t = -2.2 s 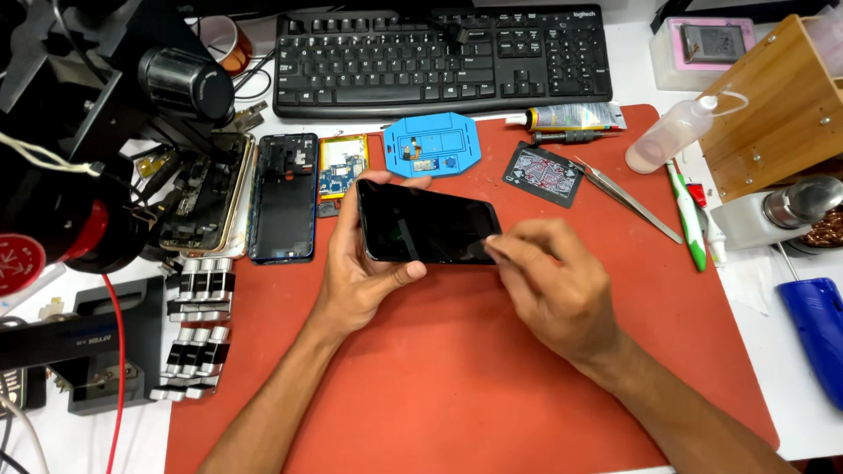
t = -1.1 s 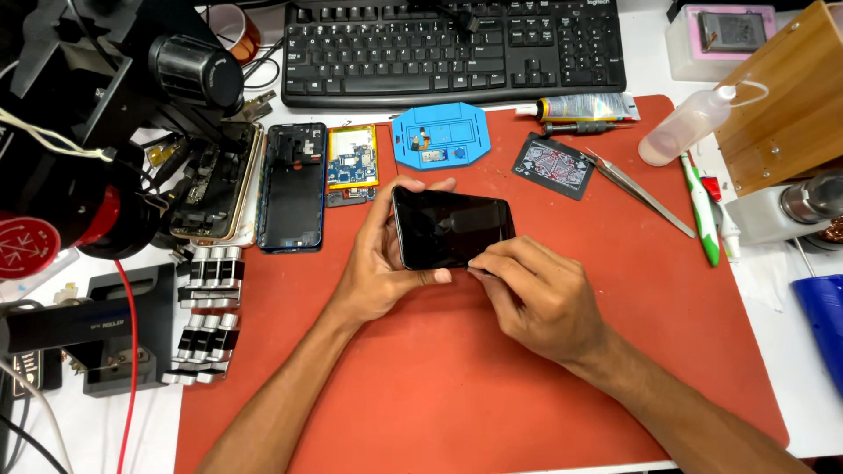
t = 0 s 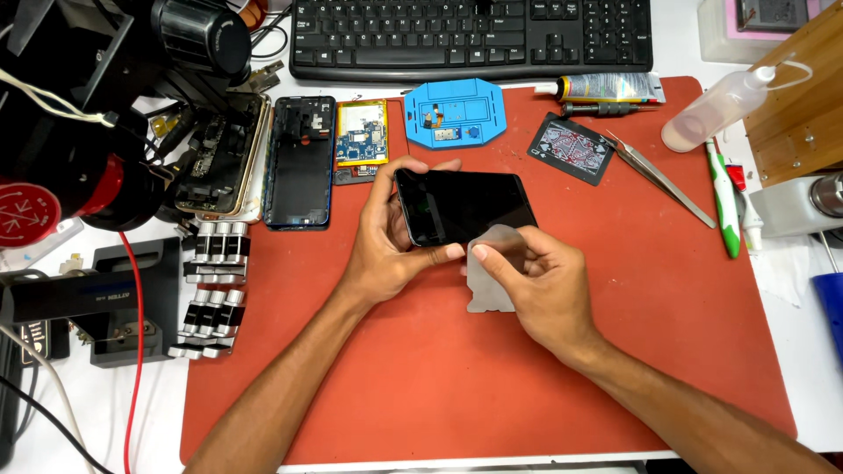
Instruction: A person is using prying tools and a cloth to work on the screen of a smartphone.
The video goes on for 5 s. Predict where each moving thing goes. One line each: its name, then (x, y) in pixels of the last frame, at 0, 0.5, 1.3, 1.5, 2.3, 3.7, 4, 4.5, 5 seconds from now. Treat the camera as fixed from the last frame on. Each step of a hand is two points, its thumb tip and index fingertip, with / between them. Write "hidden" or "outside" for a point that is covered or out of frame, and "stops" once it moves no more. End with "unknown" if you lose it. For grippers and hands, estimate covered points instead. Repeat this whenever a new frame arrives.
thin metal prying card: (495, 270) (510, 261) (501, 270) (499, 273) (528, 259) (490, 270) (487, 274) (481, 288) (481, 288)
left hand: (464, 252)/(427, 171) (458, 240)/(416, 169) (465, 244)/(411, 175) (468, 246)/(413, 176) (462, 244)/(415, 160) (460, 273)/(450, 166) (466, 276)/(449, 171) (464, 270)/(440, 185) (466, 269)/(432, 189)
right hand: (471, 248)/(474, 249) (496, 239)/(498, 232) (494, 232)/(495, 240) (491, 232)/(492, 242) (501, 235)/(504, 235) (486, 267)/(484, 261) (488, 265)/(482, 261) (475, 270)/(484, 271) (462, 267)/(480, 267)

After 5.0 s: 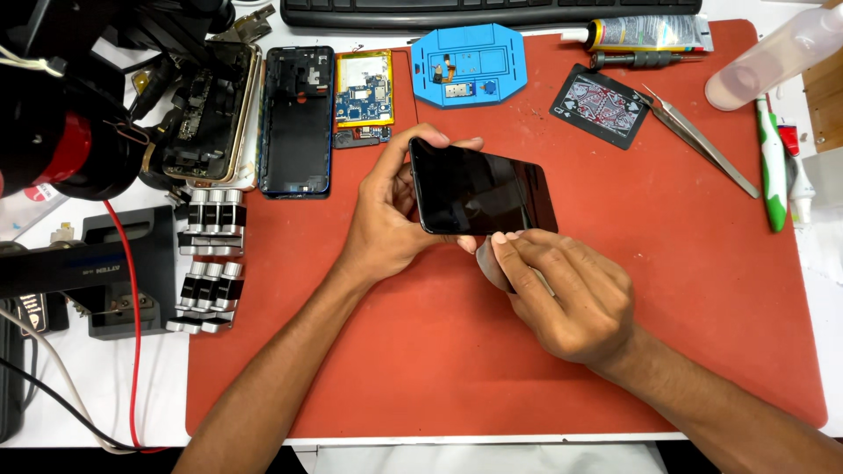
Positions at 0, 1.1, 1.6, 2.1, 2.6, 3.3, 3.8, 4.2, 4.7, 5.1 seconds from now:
black smartphone: (481, 191) (484, 194) (482, 193) (483, 193) (485, 187) (484, 181) (480, 182) (479, 168) (488, 187) (482, 179)
thin metal prying card: (497, 263) (495, 257) (489, 254) (495, 251) (497, 239) (534, 230) (532, 230) (555, 211) stops
left hand: (480, 243)/(443, 151) (486, 236)/(440, 155) (484, 225)/(431, 158) (487, 232)/(433, 160) (483, 225)/(433, 153) (481, 217)/(433, 146) (481, 218)/(428, 151) (478, 220)/(414, 146) (466, 206)/(454, 147) (456, 195)/(441, 152)
right hand: (476, 239)/(496, 240) (481, 242)/(497, 230) (477, 232)/(493, 219) (511, 241)/(506, 241) (527, 236)/(508, 226) (548, 209)/(566, 249) (550, 207)/(559, 242) (575, 185)/(569, 192) (571, 187)/(569, 168) (534, 212)/(585, 162)

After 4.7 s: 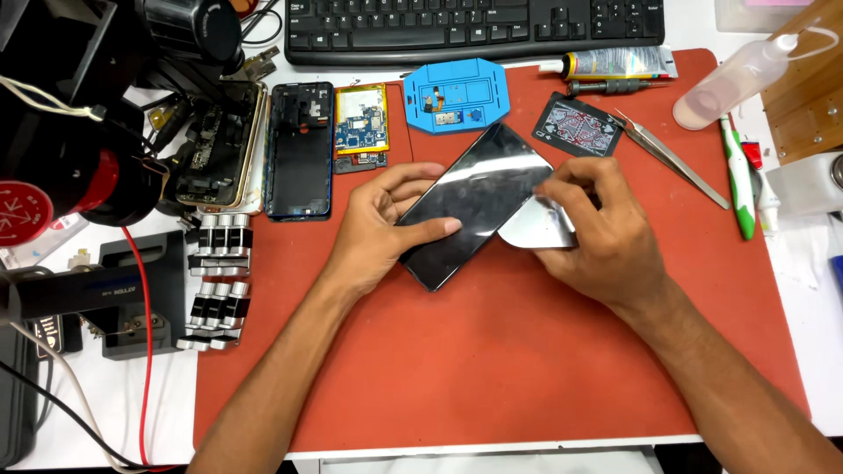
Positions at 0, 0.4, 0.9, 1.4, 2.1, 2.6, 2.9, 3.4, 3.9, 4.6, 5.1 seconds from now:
black smartphone: (473, 207) (468, 200) (477, 199) (475, 206) (468, 206) (468, 206) (465, 211) (459, 222) (451, 226) (446, 223) (445, 219)
left hand: (453, 225)/(441, 171) (444, 215)/(430, 176) (478, 246)/(451, 158) (485, 253)/(450, 173) (473, 256)/(447, 170) (475, 255)/(445, 171) (467, 262)/(449, 174) (461, 271)/(454, 181) (479, 277)/(456, 185) (493, 253)/(468, 176) (499, 250)/(465, 173)
right hand: (550, 205)/(546, 189) (517, 229)/(561, 182) (517, 231)/(511, 232) (527, 211)/(525, 218) (517, 218)/(514, 223) (520, 209)/(517, 215) (528, 217)/(525, 222) (524, 233)/(527, 232) (530, 221)/(524, 228) (527, 210)/(521, 209) (521, 206)/(520, 208)

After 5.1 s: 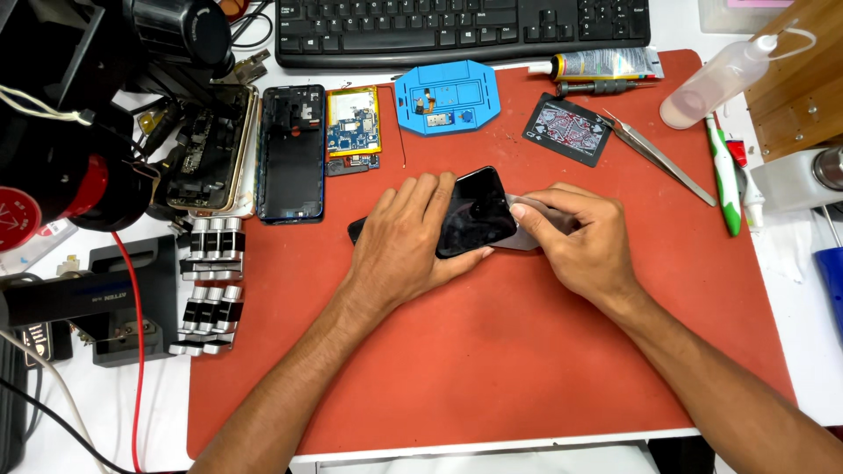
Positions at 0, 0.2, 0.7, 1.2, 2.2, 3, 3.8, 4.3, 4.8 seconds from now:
black smartphone: (436, 220) (437, 221) (429, 236) (428, 244) (434, 237) (429, 244) (431, 249) stops
thin metal prying card: (536, 225) (536, 227) (533, 265) (522, 277) (544, 247) (534, 238) stops
left hand: (490, 250)/(455, 173) (487, 252)/(455, 177) (482, 286)/(453, 199) (478, 289)/(444, 210) (485, 267)/(464, 199) (474, 275)/(472, 199) (476, 289)/(474, 207) (475, 294)/(476, 214) (475, 297)/(478, 214)
right hand: (510, 206)/(509, 207) (514, 208)/(513, 212) (509, 242)/(508, 252) (510, 257)/(502, 258) (519, 219)/(511, 226) (515, 208)/(512, 216) (518, 215)/(513, 217) (512, 212)/(510, 216) (516, 215)/(516, 221)

